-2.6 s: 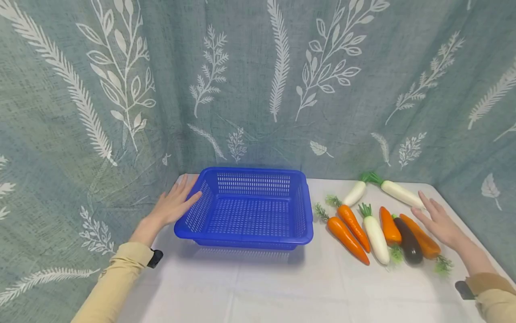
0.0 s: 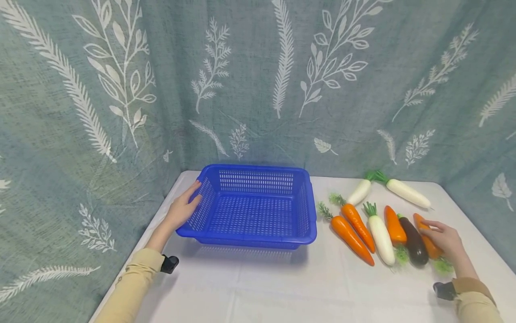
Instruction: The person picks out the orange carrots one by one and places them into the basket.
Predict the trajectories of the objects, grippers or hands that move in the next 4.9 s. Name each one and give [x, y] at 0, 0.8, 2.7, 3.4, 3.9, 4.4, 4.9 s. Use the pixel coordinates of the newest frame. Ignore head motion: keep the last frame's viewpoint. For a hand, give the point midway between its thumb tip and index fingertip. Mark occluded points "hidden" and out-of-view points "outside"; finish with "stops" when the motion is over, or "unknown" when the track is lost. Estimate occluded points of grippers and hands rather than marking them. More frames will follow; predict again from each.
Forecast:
short thick orange carrot: [428, 238] [429, 239] [422, 221] [389, 214] [366, 209] [342, 203] [319, 199]
right hand: [407, 223] [407, 224] [402, 204] unknown

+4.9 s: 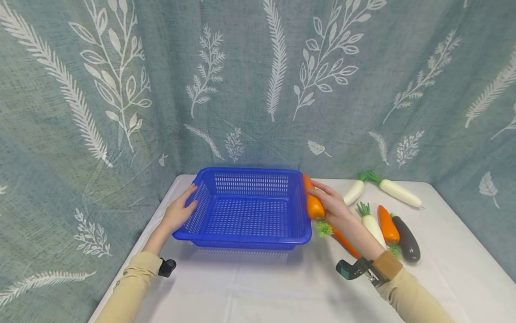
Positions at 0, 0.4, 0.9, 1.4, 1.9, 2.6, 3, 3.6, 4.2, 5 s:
short thick orange carrot: [313, 200] [297, 199] [279, 202] [275, 204] [270, 208] [270, 215] [269, 218] [262, 218] [249, 217] [242, 218]
right hand: [299, 185] [285, 184] [267, 187] [265, 190] [261, 195] [258, 204] [257, 210] [254, 213] [245, 216] [238, 219]

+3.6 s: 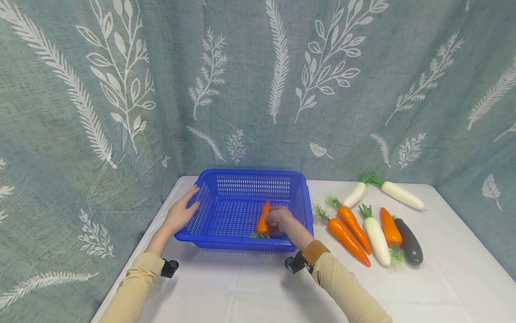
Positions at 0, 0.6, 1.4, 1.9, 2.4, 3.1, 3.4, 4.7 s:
short thick orange carrot: [264, 220] [251, 218] [244, 220] stops
right hand: [256, 215] [247, 217] [240, 220] [243, 219] [243, 216] [242, 214] [243, 212] [254, 202]

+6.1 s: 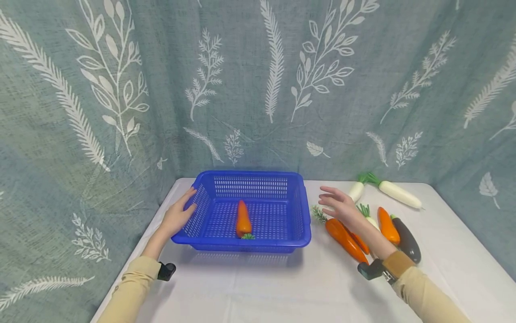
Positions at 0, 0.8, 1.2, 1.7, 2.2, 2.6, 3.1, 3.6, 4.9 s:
long orange carrot: [345, 240] [345, 240] [345, 241] [340, 241] [335, 241] [335, 241] [335, 241] [335, 241] [343, 213]
right hand: [310, 192] [319, 207] [314, 221] [309, 224] [308, 222] [308, 222] [308, 222] [308, 222] [326, 191]

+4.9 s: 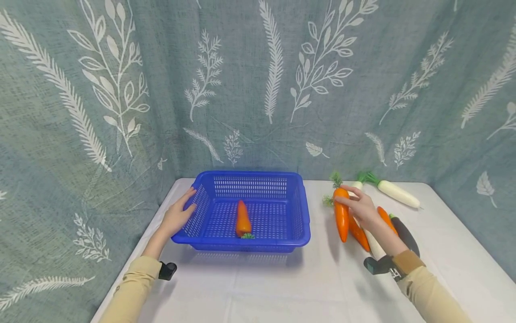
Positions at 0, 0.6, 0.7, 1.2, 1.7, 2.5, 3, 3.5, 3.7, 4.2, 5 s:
long orange carrot: [342, 213] [343, 206] [343, 206] [332, 207] [319, 204] [292, 205] [276, 209] [271, 212] [267, 212] [259, 215] [256, 222]
right hand: [325, 191] [329, 185] [329, 185] [321, 186] [308, 184] [283, 183] [270, 188] [264, 192] [260, 192] [252, 195] [245, 212]

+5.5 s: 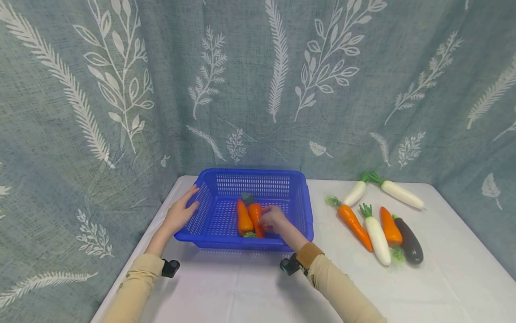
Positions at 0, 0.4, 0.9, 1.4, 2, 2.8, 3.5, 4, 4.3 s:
short thick orange carrot: [244, 219] [240, 219] [233, 219] stops
long orange carrot: [257, 221] [252, 219] [246, 219] stops
right hand: [250, 216] [246, 219] [238, 221] [240, 219] [240, 218] [241, 216] [241, 210] [242, 203] [249, 199]

